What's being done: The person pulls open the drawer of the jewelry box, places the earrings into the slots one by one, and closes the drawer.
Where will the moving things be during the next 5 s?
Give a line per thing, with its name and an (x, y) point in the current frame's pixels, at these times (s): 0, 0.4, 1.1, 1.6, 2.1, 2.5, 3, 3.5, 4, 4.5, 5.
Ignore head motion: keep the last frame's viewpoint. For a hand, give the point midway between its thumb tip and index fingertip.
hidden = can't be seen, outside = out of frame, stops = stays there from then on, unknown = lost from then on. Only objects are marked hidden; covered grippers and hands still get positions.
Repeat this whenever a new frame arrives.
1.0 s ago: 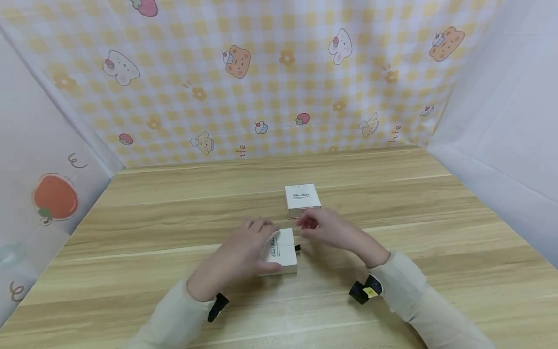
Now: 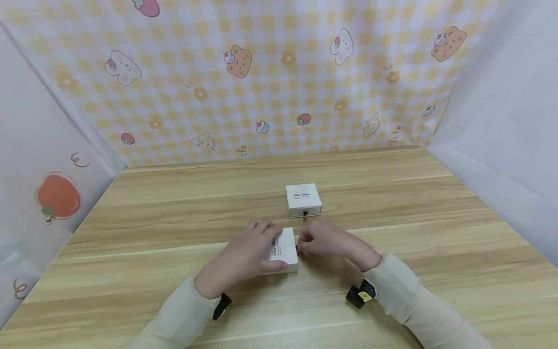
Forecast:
white jewelry box drawer with black lining: (281, 250) (282, 251) (292, 249) (298, 250) (303, 248) (307, 248) (312, 247) (317, 246) stops
right hand: (297, 252) (300, 251) (308, 250) (313, 250) (318, 248) (323, 247) (330, 245) (337, 243) stops

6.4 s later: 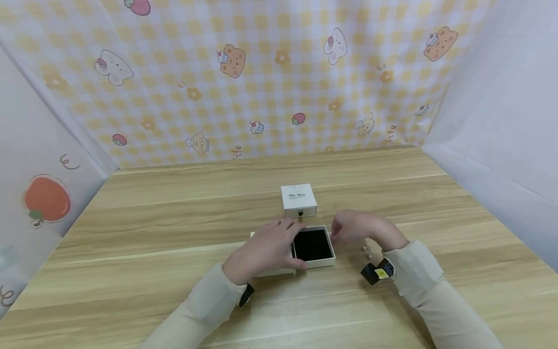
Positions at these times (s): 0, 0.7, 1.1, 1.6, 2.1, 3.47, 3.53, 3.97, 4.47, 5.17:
small pearl earring: (364, 248) (364, 248) (364, 248) (364, 248) (364, 248) (362, 246) (361, 246) (360, 246) (358, 246) (354, 231)
right hand: (332, 245) (334, 243) (342, 235) (368, 237) (373, 247) (368, 247) (366, 246) (361, 247) (362, 248) (357, 237)

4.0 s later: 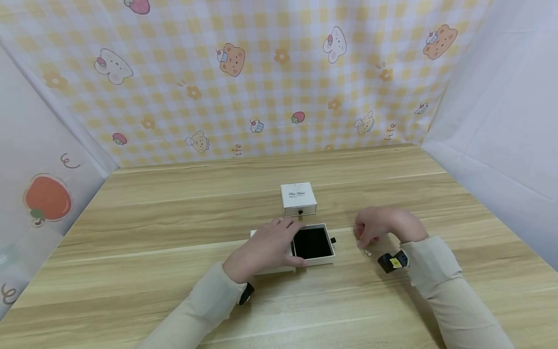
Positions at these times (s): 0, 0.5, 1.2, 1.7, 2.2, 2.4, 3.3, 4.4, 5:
small pearl earring: (359, 244) (358, 243) (354, 229) (339, 218) (314, 214) (308, 214) (302, 218) (303, 215) (305, 222)
left hand: (303, 245) (304, 246) (303, 246) (304, 237) (304, 227) (304, 225) (299, 218) (298, 219) (299, 224)
right hand: (361, 245) (361, 246) (356, 235) (342, 219) (316, 214) (307, 215) (303, 218) (302, 219) (304, 223)

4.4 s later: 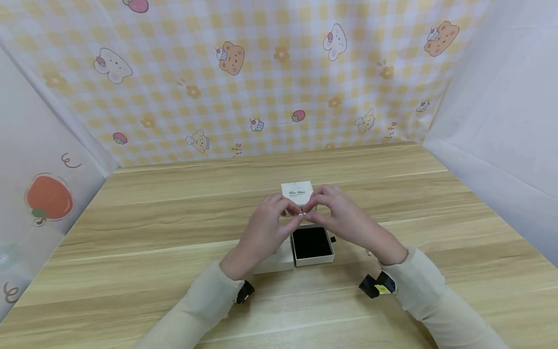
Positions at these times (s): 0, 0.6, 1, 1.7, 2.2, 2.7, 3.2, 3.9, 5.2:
small pearl earring: (303, 214) (305, 221) (306, 220) (307, 226) (307, 231) (306, 233) stops
left hand: (298, 218) (299, 223) (300, 232) (300, 244) stops
right hand: (302, 218) (304, 222) (308, 223) (307, 229) (307, 234) stops

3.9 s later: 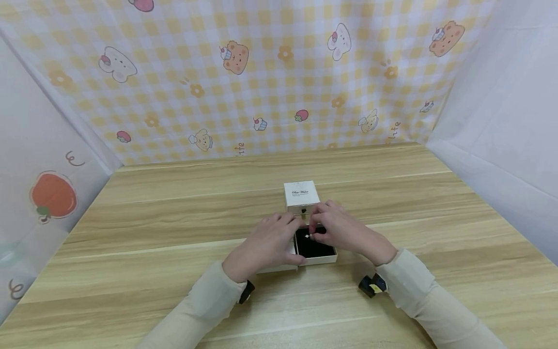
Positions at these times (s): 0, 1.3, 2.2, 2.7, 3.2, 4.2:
right hand: (309, 238) (310, 235) (337, 227) (360, 240) (367, 253) (372, 255)

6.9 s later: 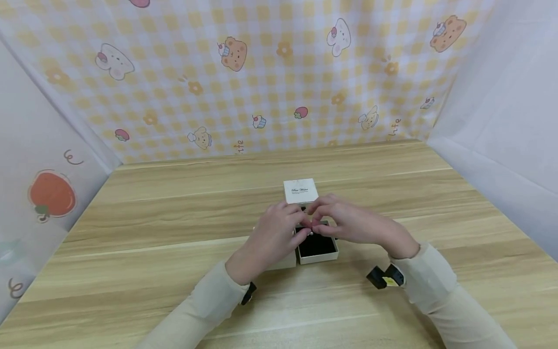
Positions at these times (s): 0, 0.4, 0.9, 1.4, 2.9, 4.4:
small pearl earring: (311, 229) (311, 219) (309, 213) (308, 218) (310, 240) (310, 247)
left hand: (306, 231) (304, 223) (301, 218) (301, 223) (302, 241) (302, 243)
right hand: (312, 232) (312, 221) (309, 216) (309, 220) (311, 241) (311, 248)

